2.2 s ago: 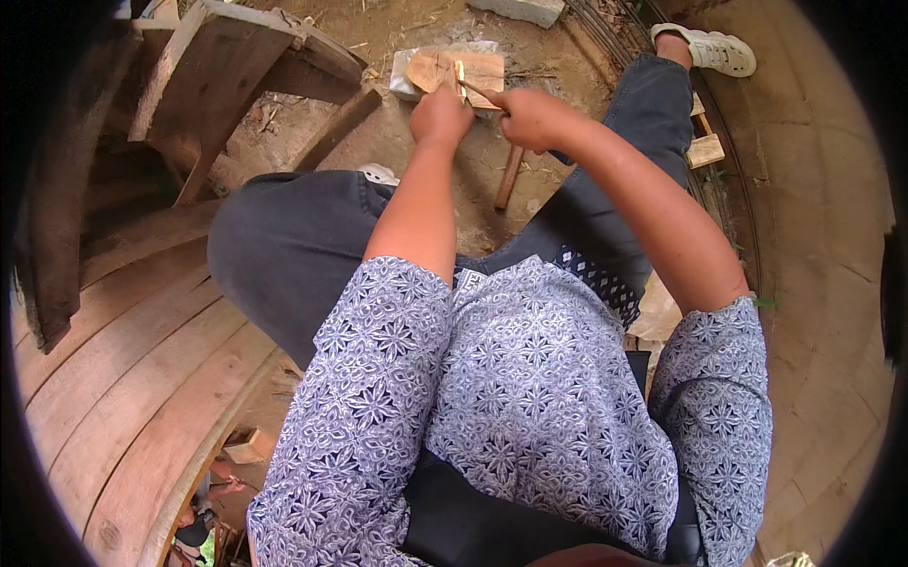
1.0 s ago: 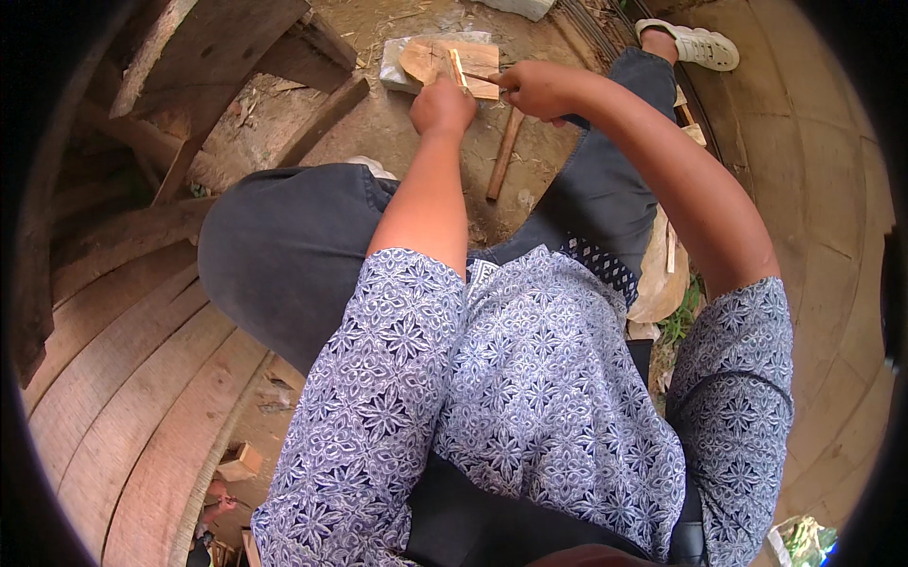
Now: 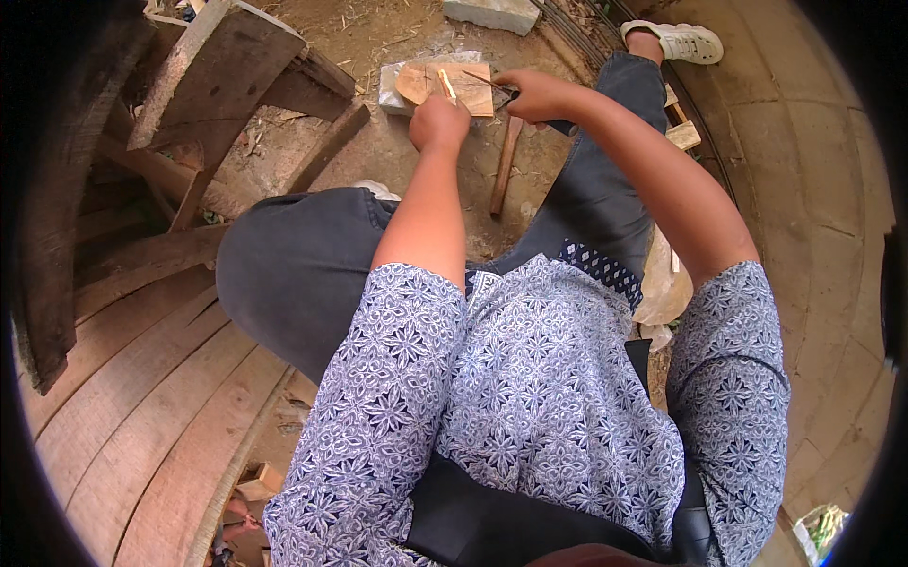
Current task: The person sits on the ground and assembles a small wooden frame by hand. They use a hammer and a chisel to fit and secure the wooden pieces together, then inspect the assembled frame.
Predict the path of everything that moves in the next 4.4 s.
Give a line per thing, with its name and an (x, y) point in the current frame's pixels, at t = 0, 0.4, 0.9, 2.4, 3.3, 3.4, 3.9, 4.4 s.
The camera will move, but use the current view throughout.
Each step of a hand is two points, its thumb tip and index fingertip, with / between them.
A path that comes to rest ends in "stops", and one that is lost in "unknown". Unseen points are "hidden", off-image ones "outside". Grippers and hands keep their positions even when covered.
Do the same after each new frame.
blue-handled chisel: (516, 98) (528, 107) (523, 112) (555, 92) (523, 72) stops
left hand: (459, 104)/(444, 108) (464, 89)/(457, 100) (440, 106)/(402, 110) (454, 97)/(449, 73) (450, 105)/(433, 85) stops
right hand: (515, 106)/(494, 92) (535, 123)/(517, 103) (539, 128)/(521, 110) (576, 85)/(572, 80) (549, 57)/(548, 68) (549, 58)/(548, 69) (548, 57)/(548, 69) (539, 50)/(543, 62)

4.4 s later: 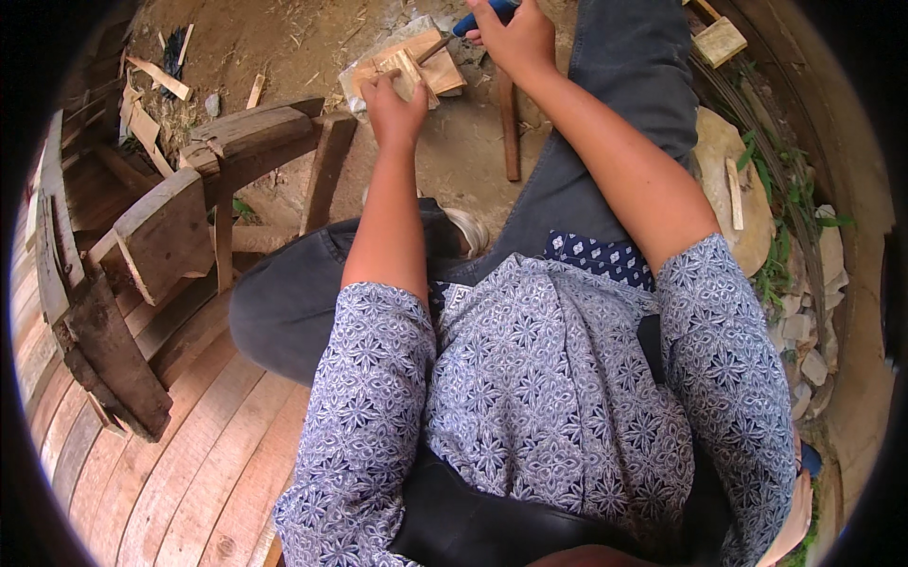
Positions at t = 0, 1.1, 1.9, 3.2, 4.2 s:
blue-handled chisel: (461, 28) (448, 32) (439, 14) (435, 22) (381, 34)
wooden-handled claw hammer: (509, 116) (509, 116) (509, 116) (528, 59) (530, 77)
left hand: (422, 84)/(396, 73) (425, 81)/(399, 70) (423, 32)/(411, 10) (438, 34)/(432, 20) (394, 42)/(388, 30)
right hand: outside/(487, 9) (458, 1)/(481, 6) (416, 5)/outside (517, 47)/(528, 52) (528, 67)/(510, 59)

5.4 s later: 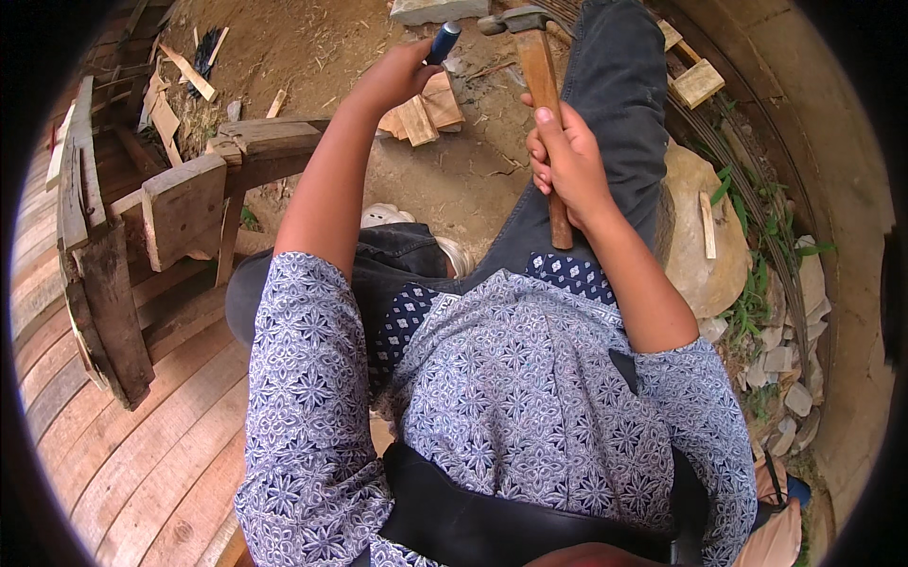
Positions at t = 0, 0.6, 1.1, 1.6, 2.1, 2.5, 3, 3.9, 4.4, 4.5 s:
blue-handled chisel: (436, 55) (426, 65) (389, 70) (429, 48) (424, 47) (420, 50) (415, 49) (348, 67) (438, 88) (455, 119)
wooden-handled claw hammer: (546, 116) (518, 66) (547, 88) (536, 92) (530, 96) (533, 94) (527, 96) (504, 88) (514, 125) (506, 129)
left hand: (439, 69)/(437, 54) (431, 74)/(432, 60) (401, 79)/(400, 68) (439, 60)/(433, 47) (432, 56)/(428, 45) (428, 59)/(424, 47) (426, 59)/(415, 51) (366, 60)/(360, 56) (445, 100)/(444, 92) (463, 126)/(466, 112)
right hand: (540, 109)/(519, 103) (508, 69)/(510, 58) (537, 79)/(526, 75) (525, 84)/(512, 77) (517, 90)/(502, 82) (522, 85)/(507, 77) (513, 88)/(498, 80) (491, 76)/(488, 77) (509, 77)/(516, 67) (506, 70)/(502, 77)

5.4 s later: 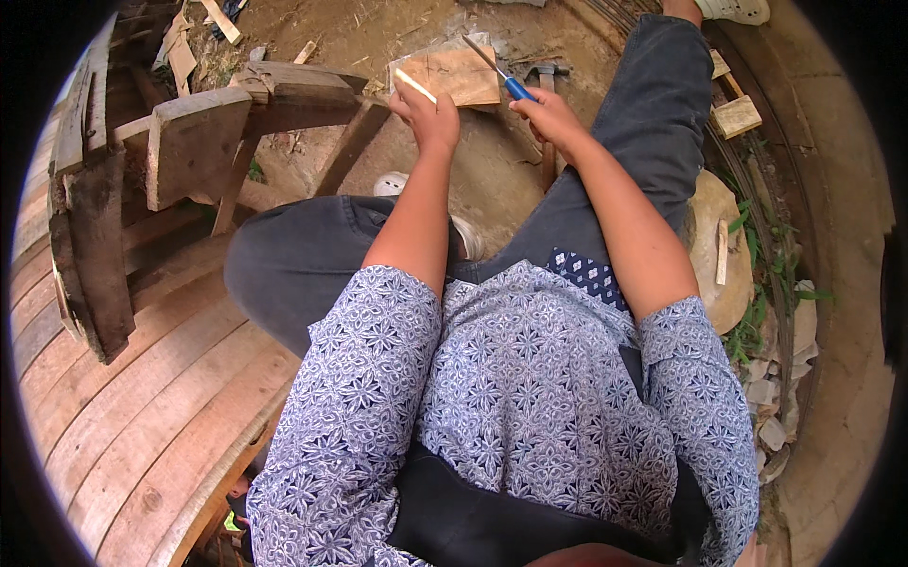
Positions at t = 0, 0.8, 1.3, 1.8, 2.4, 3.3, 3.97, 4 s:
blue-handled chisel: (511, 85) (485, 128) (477, 130) (488, 99) (561, 106) (514, 148) (495, 119) (491, 118)
small flat wooden plank: (416, 89) (413, 88) (406, 84) (400, 78) (467, 77) (437, 74) hidden hidden
left hand: (445, 93)/(397, 77) (467, 98)/(442, 80) (465, 99)/(447, 80) (467, 94)/(446, 81) (476, 76)/(458, 61) (451, 80)/(434, 58) unknown
right hand: (512, 105)/(508, 96) (479, 136)/(473, 105) (467, 129)/(466, 99) (476, 106)/(479, 84) (545, 102)/(543, 98) (508, 154)/(507, 132) (487, 124)/(485, 102) (486, 123)/(484, 102)

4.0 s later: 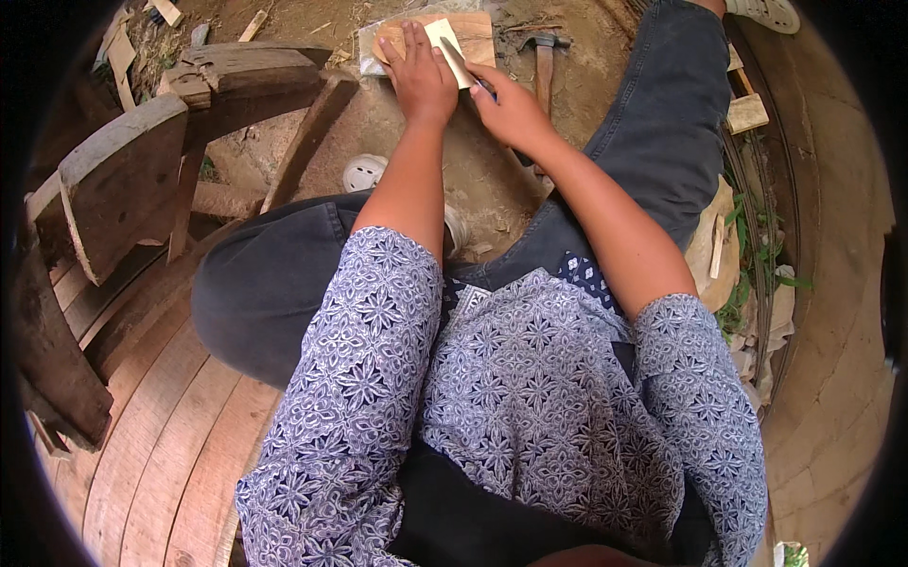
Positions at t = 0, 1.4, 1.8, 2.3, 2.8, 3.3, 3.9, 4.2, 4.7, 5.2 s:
blue-handled chisel: (482, 86) (503, 89) (510, 106) (557, 72) hidden hidden hidden (575, 50) stops
small flat wooden plank: hidden hidden (445, 49) (418, 16) (596, 26) (533, 60) (489, 99) (438, 123) (375, 50) (393, 44)
small wooden frame: (742, 92) (742, 92) (742, 92) (742, 92) (742, 92) (742, 92) (742, 92) (714, 68) (763, 64) (448, 27)
right hand: (478, 93)/(474, 68) (489, 90)/(485, 70) (497, 105)/(492, 81) (538, 69)/(563, 60) (633, 55)/(585, 47) (571, 92)/(514, 85) (589, 92)/(577, 81) (699, 69)/(715, 92) (767, 77)/(775, 85) (481, 5)/outside

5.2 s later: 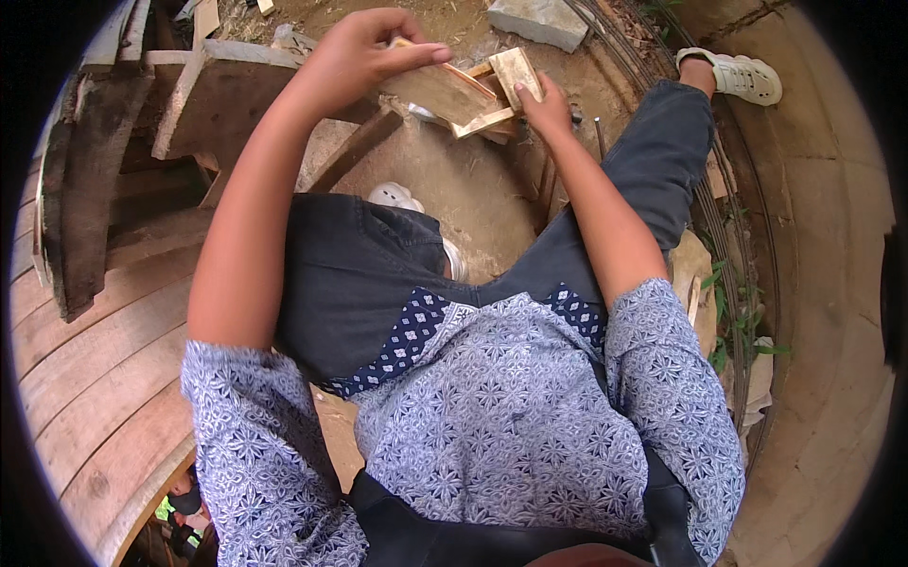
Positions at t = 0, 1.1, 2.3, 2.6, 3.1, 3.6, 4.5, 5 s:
small flat wooden plank: (443, 91) (482, 98) (486, 99) (483, 99) (481, 99) (486, 94) (482, 81) (476, 92)
small wooden frame: (490, 95) (489, 95) (489, 98) (488, 98) (487, 98) (500, 93) (505, 84) (491, 89)
left hand: (439, 56)/(417, 55) (467, 78)/(467, 67) (465, 82)/(459, 72) (467, 81)/(459, 71) (456, 78)/(453, 55) (460, 130)/(475, 72) (453, 123)/(472, 64) (481, 135)/(465, 56)
right hand: (522, 80)/(535, 74) (493, 120)/(515, 121) (508, 118)/(506, 129) (507, 118)/(510, 130) (515, 109)/(522, 123) (519, 97)/(538, 82) (531, 84)/(536, 72) (513, 111)/(526, 99)

